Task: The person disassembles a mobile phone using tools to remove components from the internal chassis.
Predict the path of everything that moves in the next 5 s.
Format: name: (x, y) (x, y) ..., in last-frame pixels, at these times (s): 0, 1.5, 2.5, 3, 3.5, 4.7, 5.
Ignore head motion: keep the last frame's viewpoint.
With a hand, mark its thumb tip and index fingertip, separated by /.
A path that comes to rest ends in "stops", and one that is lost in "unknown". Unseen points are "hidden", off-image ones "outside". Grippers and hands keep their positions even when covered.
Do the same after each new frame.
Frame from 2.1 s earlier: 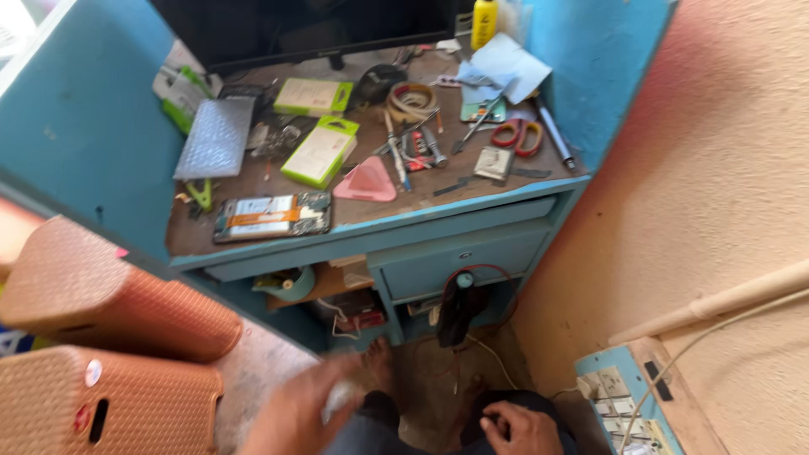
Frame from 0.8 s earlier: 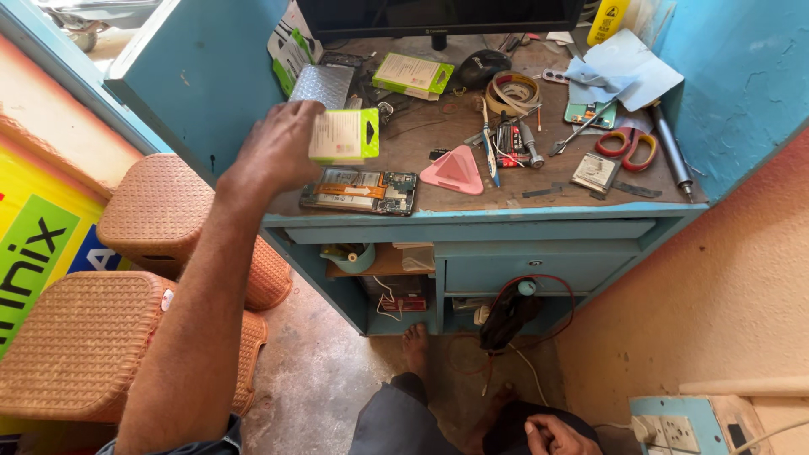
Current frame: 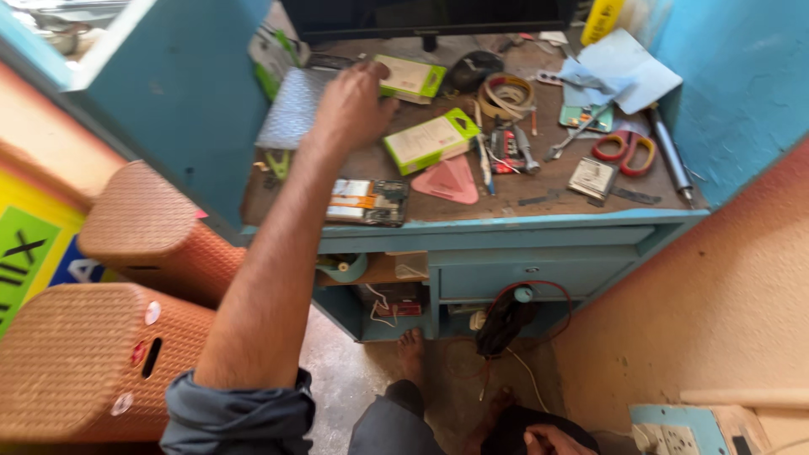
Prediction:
green and white cardboard box: (408, 78) (526, 88) (521, 113) stops
detached black phone screen: hidden hidden hidden hidden (408, 52) (550, 208) (548, 222)
left hand: (391, 102)/(383, 76) (490, 101)/(499, 78) (381, 108)/(366, 88) (395, 102)/(364, 78) (388, 57)/(371, 61) (512, 234)/(521, 212) (510, 240)/(519, 222)

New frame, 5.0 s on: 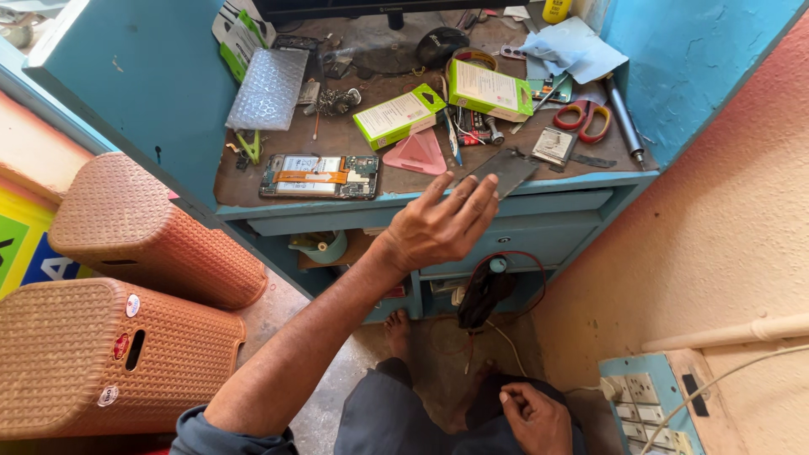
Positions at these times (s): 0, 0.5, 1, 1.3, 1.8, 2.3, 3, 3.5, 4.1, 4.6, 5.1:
green and white cardboard box: (489, 90) (489, 90) (489, 90) (489, 90) (475, 87) (484, 71) (521, 67) stops
detached black phone screen: (501, 173) (497, 163) (492, 166) (486, 160) (433, 156) stops
wide blue wooden drawer: (518, 206) (518, 206) (518, 206) (518, 206) (518, 206) (518, 206) (518, 206) (430, 208) (426, 234) stops
black smartphone with silver edge: hidden hidden hidden hidden hidden hidden hidden hidden (320, 225) (320, 225) (339, 229)
red and black circuit board with wires: (471, 128) (471, 128) (471, 128) (471, 128) (471, 128) (468, 110) (493, 103) (508, 99) stops
left hand: (481, 211)/(489, 193) (469, 200)/(472, 177) (456, 170)/(457, 155) (463, 168)/(453, 147) (438, 190)/(434, 143) (423, 187)/(422, 141) (423, 182)/(414, 144) (402, 241)/(398, 220) (385, 275)/(368, 246) (402, 241)/(377, 211) (321, 254)/(330, 207)
right hand: (504, 395)/(507, 392) (500, 384)/(499, 379) (522, 323)/(520, 313) (530, 284)/(529, 272) (485, 112)/(487, 78) (455, 122)/(471, 100) (455, 109)/(468, 108) (493, 228)/(505, 197) (501, 270)/(509, 241) (509, 268)/(511, 239) (513, 265)/(513, 237)

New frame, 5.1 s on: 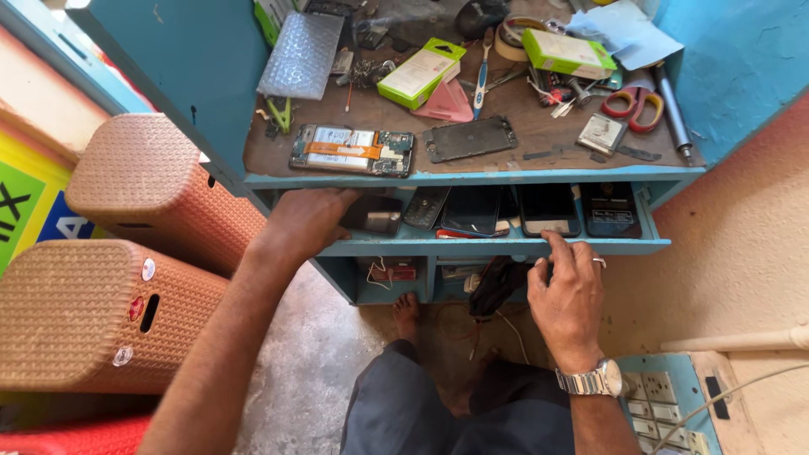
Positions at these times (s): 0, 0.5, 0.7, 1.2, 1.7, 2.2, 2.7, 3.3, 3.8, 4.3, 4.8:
black smartphone with silver edge: (367, 212) (365, 210) (366, 204) (365, 200) (365, 212) (408, 291) (451, 388) (482, 453) (479, 426) (485, 426) (487, 420)
left hand: (343, 236)/(355, 189) (338, 227)/(350, 190) (338, 210)/(361, 176) (347, 210)/(341, 199) (336, 219)/(344, 198) (383, 294)/(378, 267) (408, 331)/(485, 342) (449, 377)/(513, 405) (442, 355)/(505, 371) (451, 352)/(511, 373) (449, 348)/(512, 359)
right hand: (542, 262)/(545, 233) (534, 260)/(544, 234) (530, 259)/(545, 233) (526, 260)/(546, 232) (410, 236)/(415, 204) (461, 315)/(443, 282) (471, 438)/(469, 405) (523, 390)/(505, 382) (530, 365)/(506, 351) (527, 354)/(506, 353) (534, 344)/(512, 339)

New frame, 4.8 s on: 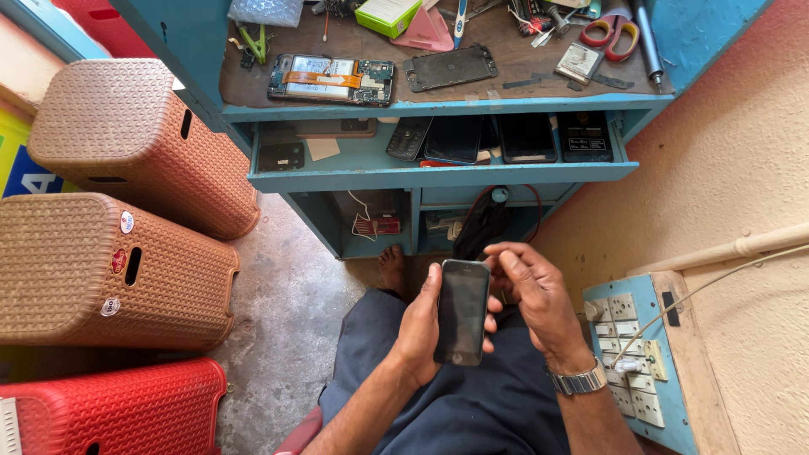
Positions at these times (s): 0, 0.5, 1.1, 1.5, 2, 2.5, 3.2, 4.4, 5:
black smartphone with silver edge: (463, 312) (453, 276) (467, 320) (475, 328) (486, 305) (469, 309) (465, 313) (407, 316) (406, 316)
left hand: (430, 265)/(488, 274) (403, 255)/(473, 248) (468, 361)/(462, 266) (465, 365)/(468, 295) (473, 349)/(493, 291) (486, 335)/(462, 282) (486, 341)/(458, 281) (418, 310)/(414, 275) (420, 312)/(410, 276)
right hand: (508, 259)/(489, 257) (464, 335)/(480, 285) (480, 358)/(494, 298) (491, 367)/(499, 293) (469, 334)/(486, 275) (482, 327)/(487, 284) (499, 320)/(498, 293) (552, 29)/(540, 28) (558, 44)/(552, 29)

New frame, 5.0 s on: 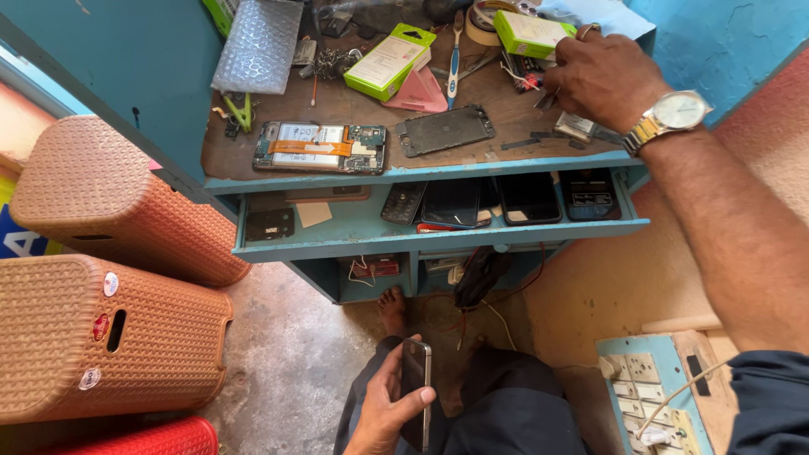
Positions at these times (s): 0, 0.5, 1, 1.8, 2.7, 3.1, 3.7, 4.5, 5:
black smartphone with silver edge: (416, 392) (419, 392) (420, 392) (420, 392) (445, 391) (485, 413) (505, 443) stops
thin metal pry tool: (547, 97) (556, 104) (546, 104) hidden (535, 345) (561, 453) (645, 430) (643, 447) (613, 415)
left hand: (431, 390)/(417, 342) (435, 392)/(416, 340) (434, 392)/(416, 340) (439, 395)/(418, 341) (469, 398)/(431, 335) (513, 438)/(475, 357) outside/(499, 383) outside/(494, 379) outside/(492, 382)

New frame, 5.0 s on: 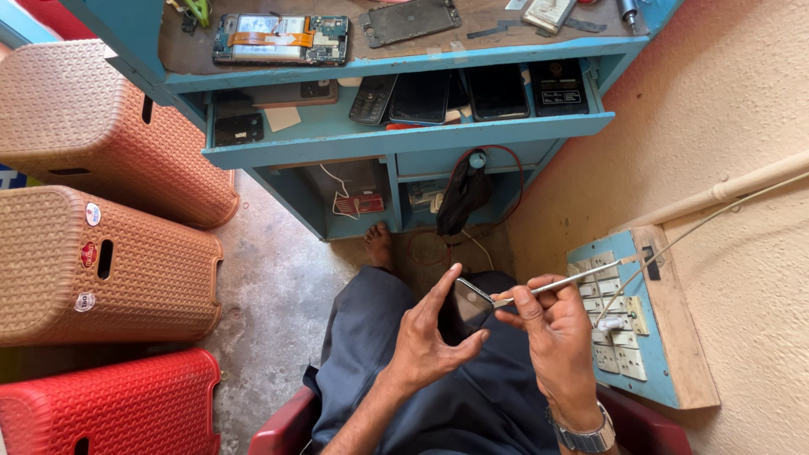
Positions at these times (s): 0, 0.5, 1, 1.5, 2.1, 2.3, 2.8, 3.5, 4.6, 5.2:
black smartphone with silver edge: (465, 312) (464, 319) (469, 325) (463, 322) (465, 323) (466, 324) (466, 324) (466, 324) (465, 329) (466, 331)
thin metal pry tool: (564, 282) (544, 290) (550, 289) (539, 310) (536, 316) (526, 322) (538, 314) (540, 298) (535, 307) (535, 310)
left hand: (485, 335)/(455, 262) (485, 324)/(455, 269) (484, 321)/(461, 280) (480, 318)/(464, 284) (481, 318)/(464, 285) (483, 317)/(462, 284) (482, 320)/(464, 287) (480, 318)/(463, 287) stops
right hand: (523, 290)/(527, 282) (497, 289)/(511, 284) (502, 289)/(513, 286) (500, 304)/(511, 301) (490, 311)/(501, 308) (485, 313)/(498, 310) (494, 304)/(505, 301) (498, 298)/(505, 298) (492, 303)/(502, 301) (490, 305)/(500, 304)

